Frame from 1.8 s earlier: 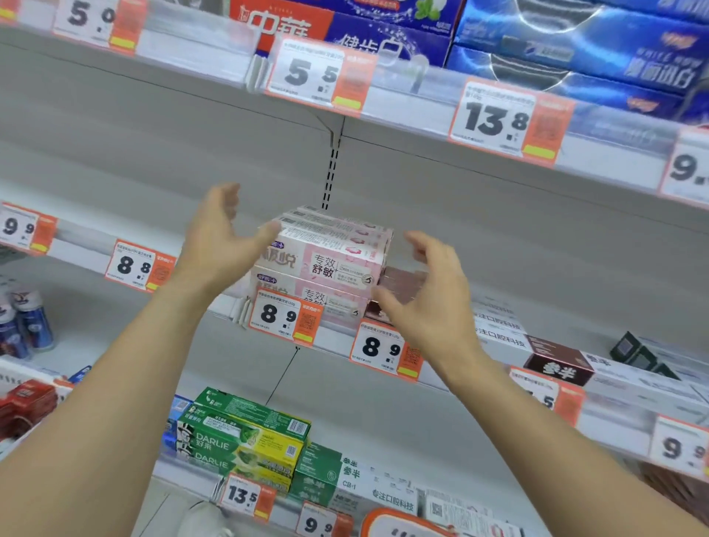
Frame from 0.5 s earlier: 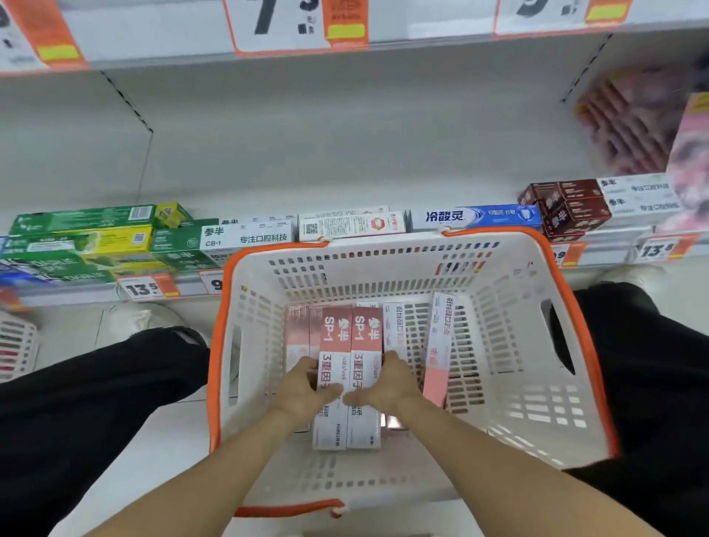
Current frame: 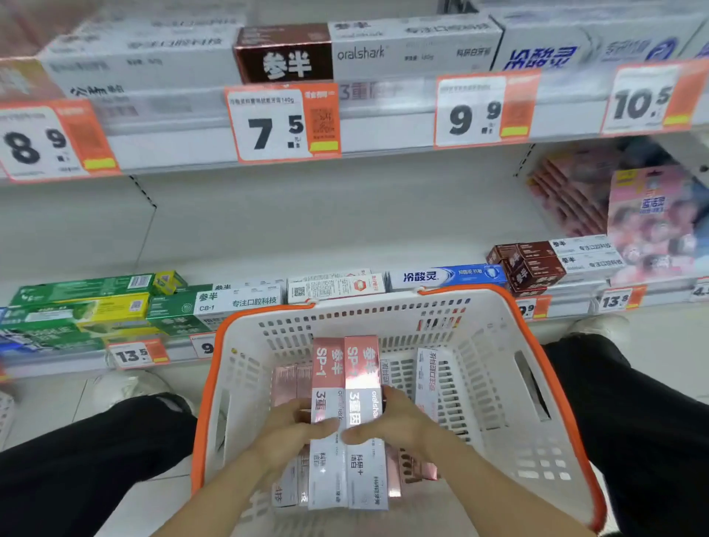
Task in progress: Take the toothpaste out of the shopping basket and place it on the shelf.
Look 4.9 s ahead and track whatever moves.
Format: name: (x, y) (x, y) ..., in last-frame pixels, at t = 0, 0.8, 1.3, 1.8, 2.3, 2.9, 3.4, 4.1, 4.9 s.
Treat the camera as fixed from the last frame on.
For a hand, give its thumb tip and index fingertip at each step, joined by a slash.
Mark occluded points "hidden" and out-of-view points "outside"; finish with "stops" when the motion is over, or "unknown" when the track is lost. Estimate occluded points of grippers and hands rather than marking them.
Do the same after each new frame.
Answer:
rose-and-white SP-1 toothpaste box: (327, 423) (360, 303) outside outside outside outside stops
rose-and-white SP-1 toothpaste box: (364, 423) (429, 318) outside outside outside outside outside outside outside
left hand: (339, 431)/(330, 411) (352, 240)/(324, 177) outside outside outside (300, 39)/outside (300, 46)/outside (301, 48)/(266, 6) (302, 46)/outside
right hand: (347, 446)/(344, 406) (358, 392)/(350, 288) outside outside outside outside outside outside outside

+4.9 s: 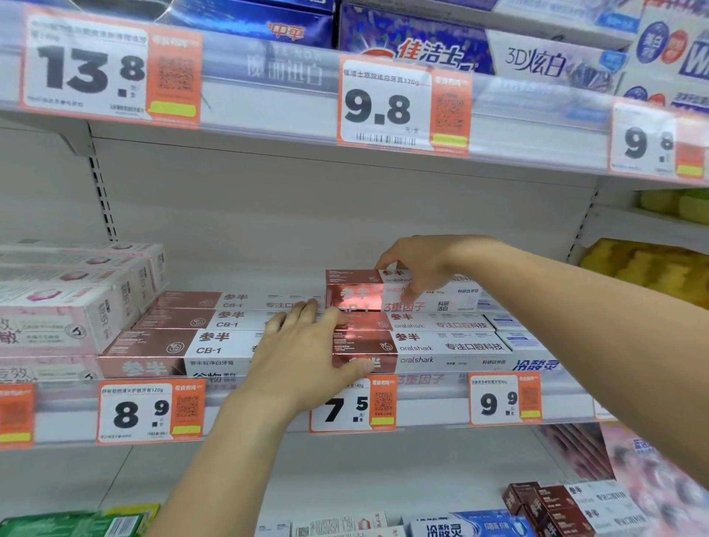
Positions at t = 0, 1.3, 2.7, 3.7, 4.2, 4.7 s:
left hand: (376, 356)/(348, 312) (369, 358)/(333, 306) outside outside outside outside
right hand: (402, 299)/(377, 265) (393, 310)/(379, 289) outside outside outside outside

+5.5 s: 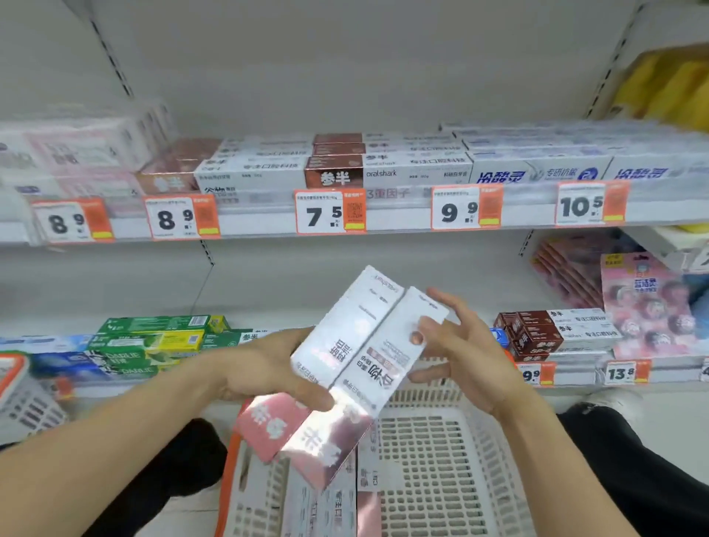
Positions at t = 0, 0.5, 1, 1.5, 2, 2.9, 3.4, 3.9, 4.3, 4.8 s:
rose-and-white SP-1 toothpaste box: (321, 360) (279, 307) (260, 256) (193, 215) (187, 219) (180, 209) (211, 198) stops
rose-and-white CB-1 toothpaste box: (368, 387) (404, 339) (391, 270) (363, 207) (276, 79) (242, 127) (250, 128) (249, 128) (252, 128) (241, 131)
left hand: (338, 391)/(340, 340) (299, 343)/(305, 308) (304, 263)/(308, 252) (239, 228)/(253, 205) (212, 216)/(184, 201) (206, 209)/(187, 188) (233, 197)/(215, 179) (236, 194)/(220, 179) (237, 187)/(230, 179) (234, 185)/(230, 179)
right hand: (413, 327)/(420, 296) (451, 313)/(454, 316) (433, 284)/(428, 283) (418, 219)/(418, 214) (293, 67)/(321, 47) (283, 124)/(283, 106) (290, 124)/(291, 107) (292, 129)/(290, 108) (293, 129)/(291, 109) (291, 129)/(291, 126)

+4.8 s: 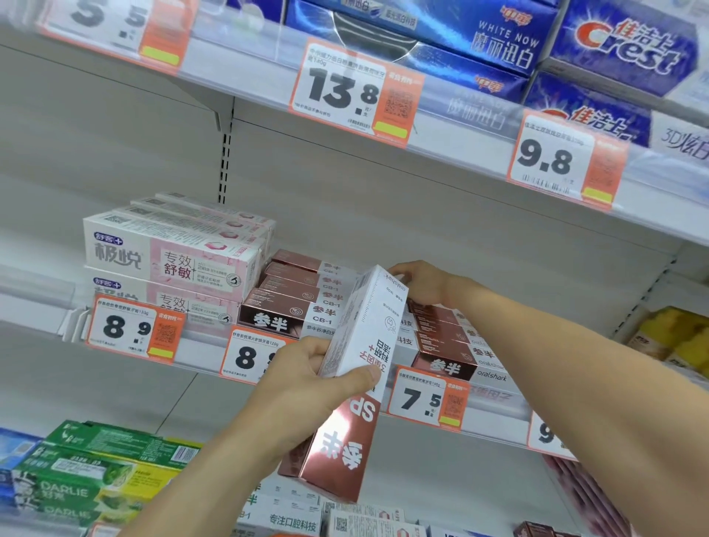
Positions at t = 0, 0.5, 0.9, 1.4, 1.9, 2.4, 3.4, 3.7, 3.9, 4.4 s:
rose-and-white SP-1 toothpaste box: (352, 382) (365, 383) (415, 326) (434, 328) (478, 294) (457, 303) (451, 306) stops
left hand: (378, 374)/(358, 353) (391, 394)/(382, 362) (376, 329)/(372, 319) (392, 292)/(386, 313) (453, 345)/(410, 298) (456, 355)/(409, 302) (391, 301)/(366, 285) (391, 300)/(374, 284) (389, 300)/(374, 285) (404, 308)/(383, 295)
right hand: (384, 286)/(379, 279) (406, 288)/(385, 280) (480, 289)/(465, 286) (492, 354)/(481, 308) (520, 297)/(516, 277) (500, 305)/(493, 288) (477, 325)/(472, 307) (466, 326)/(466, 307) (466, 325)/(464, 307) (476, 327)/(470, 307)

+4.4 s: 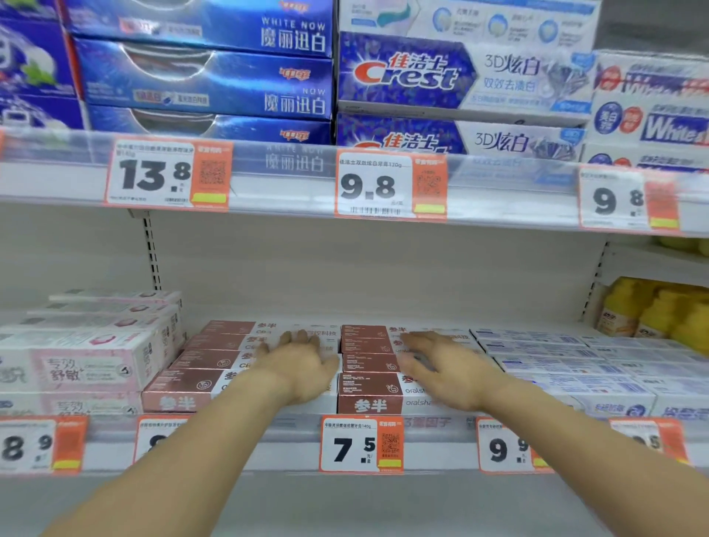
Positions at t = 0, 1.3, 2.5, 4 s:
left hand: (330, 350)/(315, 339) outside outside outside
right hand: (401, 353)/(401, 331) outside outside outside

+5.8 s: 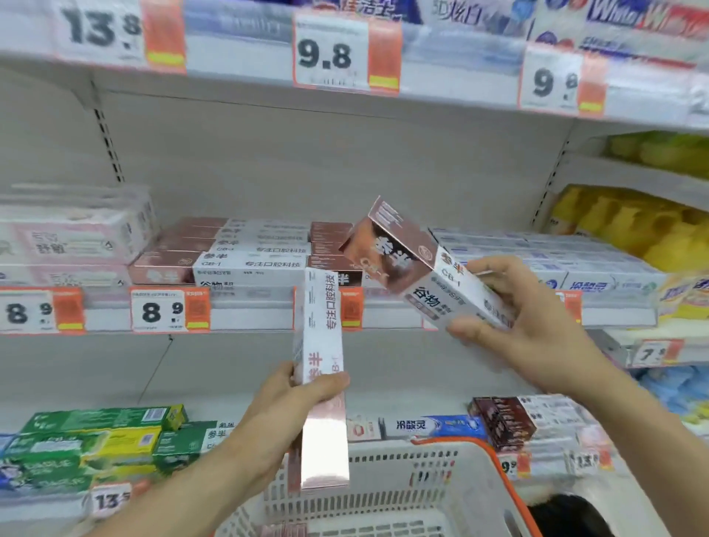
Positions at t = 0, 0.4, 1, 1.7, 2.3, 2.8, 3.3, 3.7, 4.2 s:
rose-and-white CB-1 toothpaste box: (321, 379) (263, 367) (257, 372) (328, 354) (359, 318) (405, 230) (387, 243) (383, 243) (389, 245)
rose-and-white CB-1 toothpaste box: (427, 271) (299, 208) (223, 243) (216, 244) stops
left hand: (353, 383)/(332, 372) (274, 382)/(261, 357) (236, 417)/(237, 372) (272, 393)/(268, 325) (277, 298)/(297, 310) (284, 264)/(266, 233) (307, 263)/(293, 224) (305, 263)/(289, 219) (289, 476)/(293, 467)
right hand: (450, 327)/(463, 275) (316, 230)/(313, 190) (233, 252)/(229, 217) (377, 342)/(372, 343) (421, 328)/(415, 284) (452, 237)/(450, 205) (423, 249)/(421, 221) (425, 252)/(424, 221) (317, 526)/(326, 527)

